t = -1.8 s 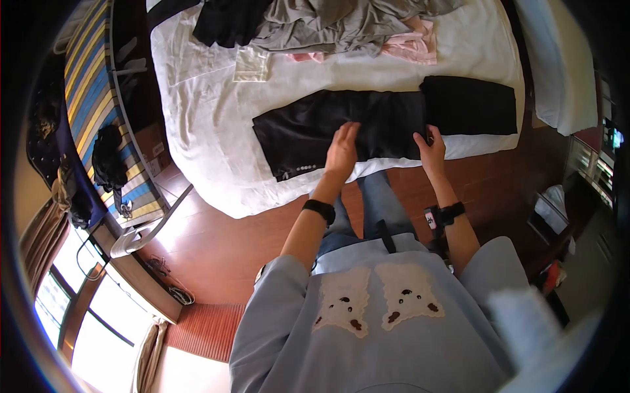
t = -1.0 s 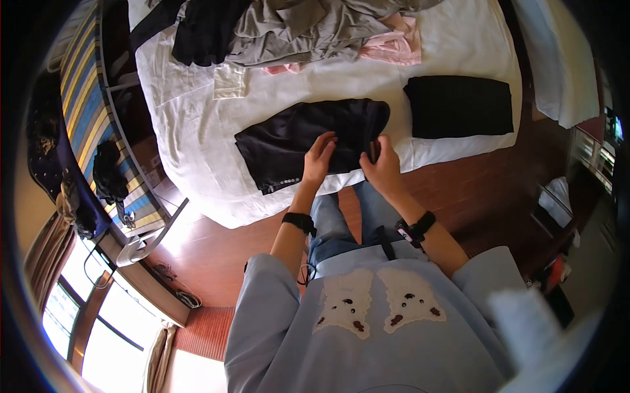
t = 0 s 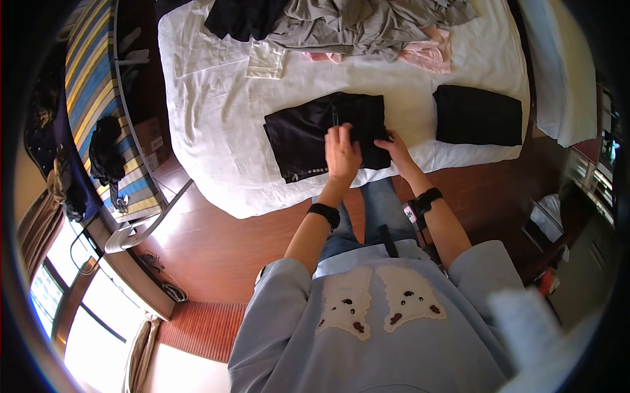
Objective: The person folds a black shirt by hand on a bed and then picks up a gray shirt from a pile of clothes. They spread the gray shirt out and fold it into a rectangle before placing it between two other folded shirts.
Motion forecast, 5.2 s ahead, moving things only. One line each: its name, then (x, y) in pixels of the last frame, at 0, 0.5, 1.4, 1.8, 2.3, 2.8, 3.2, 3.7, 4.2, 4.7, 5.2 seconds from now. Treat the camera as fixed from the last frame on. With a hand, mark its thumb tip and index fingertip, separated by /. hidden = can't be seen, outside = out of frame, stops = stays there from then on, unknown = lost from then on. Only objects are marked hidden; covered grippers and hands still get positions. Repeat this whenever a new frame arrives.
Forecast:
black satin shirt: (325, 135) (302, 138) (293, 145) (220, 134) (226, 155) stops
gray T-shirt: (315, 36) (315, 36) (315, 36) (315, 36) (306, 20) (330, 149) (405, 118) hidden hidden hidden outside
left hand: (355, 142)/(351, 126) (296, 141)/(298, 141) (273, 127)/(277, 134) (211, 160)/(223, 150) (271, 183)/(273, 176) (284, 104)/(304, 90) (270, 8)/outside unknown
right hand: (377, 142)/(381, 129) (294, 181)/(296, 151) (484, 207)/(486, 207) (401, 48)/(388, 35) (331, 44)/(328, 39) (385, 255)/(384, 248) (530, 257)/(526, 252) unknown

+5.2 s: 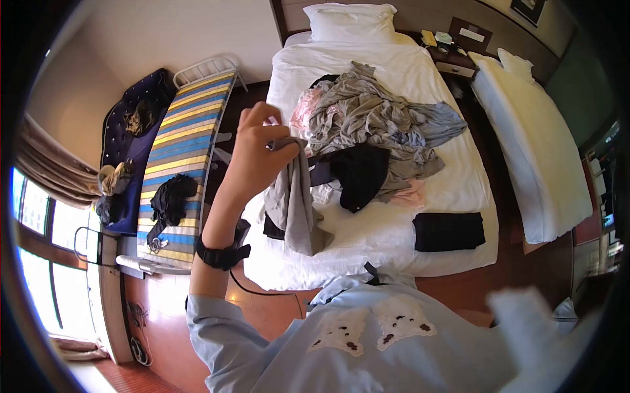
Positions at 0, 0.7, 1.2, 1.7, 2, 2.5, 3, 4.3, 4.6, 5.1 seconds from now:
gray T-shirt: (295, 201) (355, 145) (383, 122) (386, 184) (387, 180) (411, 141) (394, 160) (500, 158) (496, 171) (474, 170)
left hand: (291, 140)/(288, 130) (275, 132)/(257, 106) (348, 153)/(347, 139) (413, 134)/(403, 120) (391, 170)/(384, 146) (330, 177)/(340, 172) (309, 155)/(296, 127) (399, 195)/(391, 168) (411, 204)/(406, 202) (380, 183)/(363, 163)
right hand: (451, 318)/(454, 314) (354, 29)/(347, 58) (437, 12)/(413, 21) (417, 149)/(399, 118) (412, 111)/(402, 107) (477, 47)/(459, 38) (503, 75)/(497, 76) (531, 81)/(556, 91) (568, 87)/(579, 86) (552, 88)/(569, 105)

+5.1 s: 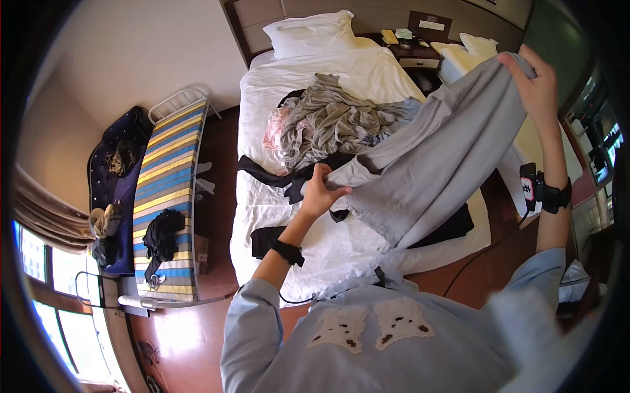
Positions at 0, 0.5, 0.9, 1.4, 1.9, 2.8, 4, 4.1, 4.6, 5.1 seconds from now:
gray T-shirt: (433, 157) (422, 170) (411, 168) (367, 168) (353, 168) (348, 173) (342, 227) (337, 199) (311, 130) (327, 193)
left hand: (348, 188)/(329, 172) (338, 217)/(334, 212) (324, 201)/(312, 194) (261, 163)/(253, 163) (227, 138)/(221, 139) (218, 185)/(221, 172) (258, 221)/(257, 220) (248, 183)/(248, 181) (198, 166)/(200, 143) (270, 260)/(274, 241)
right hand: (498, 53)/(522, 66) (502, 64)/(511, 64) (497, 66)/(511, 72) (494, 87)/(508, 99) (486, 88)/(486, 101) (493, 114)/(484, 96) (423, 177)/(423, 175) (418, 144)/(420, 141) (449, 113)/(435, 95) (413, 225)/(404, 214)

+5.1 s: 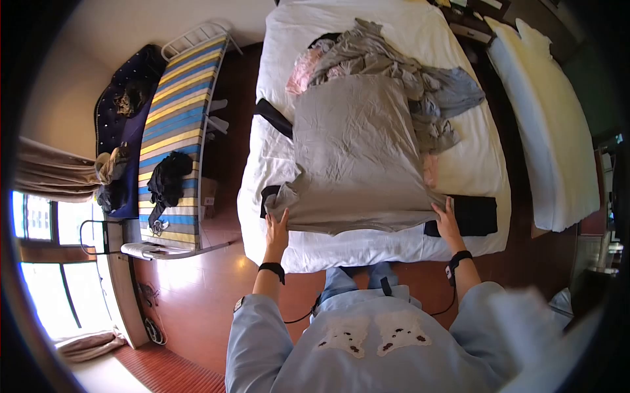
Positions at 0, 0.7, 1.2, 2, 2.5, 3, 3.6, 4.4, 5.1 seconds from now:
gray T-shirt: (356, 162) (357, 192) (359, 190) (358, 177) (358, 175) (353, 173) (353, 177) (351, 177) (362, 162)
left hand: (280, 228)/(287, 208) (297, 271)/(302, 251) (312, 268)/(308, 264) (372, 226)/(372, 231) (387, 219)/(383, 203) (367, 210)/(358, 209) (362, 224)/(355, 222) (350, 233)/(346, 232) (390, 171)/(388, 163)
right hand: (441, 218)/(435, 203) (423, 258)/(421, 243) (436, 232)/(441, 233) (388, 257)/(385, 249) (408, 257)/(407, 246) (398, 265)/(402, 253) (403, 265)/(405, 258) (399, 265)/(403, 256) (405, 241)/(408, 230)

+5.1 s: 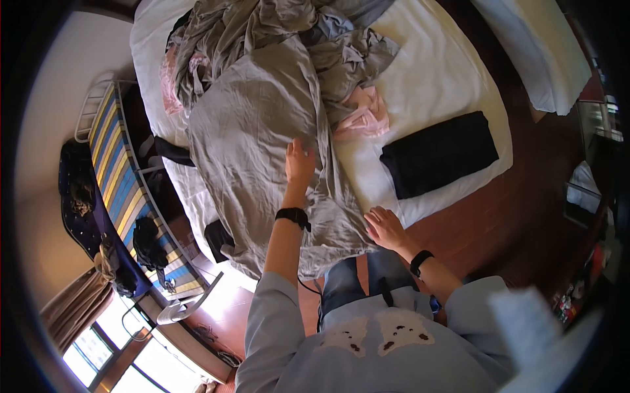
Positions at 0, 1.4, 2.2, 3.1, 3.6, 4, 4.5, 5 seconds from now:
gray T-shirt: (266, 162) (282, 131) (274, 152) (263, 161) (261, 162) (272, 152) (283, 146) (279, 147)
left hand: (310, 150)/(302, 140) (273, 50)/(267, 40) (298, 108)/(283, 101) (319, 209)/(313, 198) (293, 196)/(287, 194) (282, 77)/(278, 71) (282, 49)/(272, 51) (280, 49)/(272, 49)
right hand: (370, 229)/(368, 216) (358, 184)/(350, 168) (360, 182)/(352, 167) (347, 243)/(331, 230) (338, 240)/(326, 224) (339, 202)/(348, 206) (339, 191)/(352, 203) (340, 196)/(351, 205)

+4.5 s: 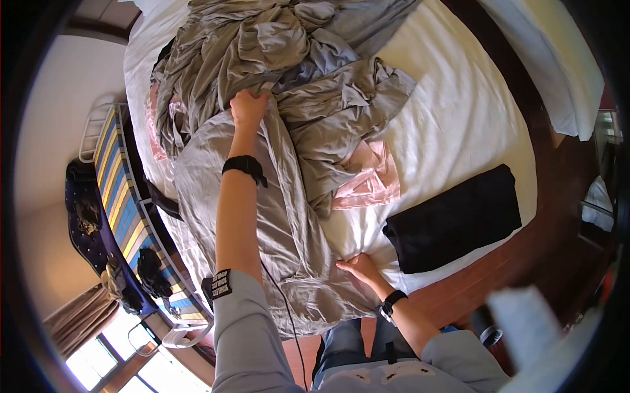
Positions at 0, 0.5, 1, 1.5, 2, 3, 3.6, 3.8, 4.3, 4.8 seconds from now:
gray T-shirt: (271, 221) (266, 222) (264, 227) (262, 232) (263, 229) (266, 232) (269, 232) (265, 233) (263, 237) (260, 237)
left hand: (265, 94)/(253, 96) (262, 95)/(254, 94) (236, 86)/(232, 88) (220, 106)/(216, 104) (241, 110)/(233, 111) (235, 136)/(240, 135) (236, 114)/(245, 112) (257, 149)/(257, 145) (243, 163)/(244, 155) (314, 308)/(291, 296)
right hand: (337, 264)/(352, 274) (338, 267)/(351, 275) (344, 280)/(353, 285) (343, 272)/(352, 279) (342, 269)/(346, 271) stops

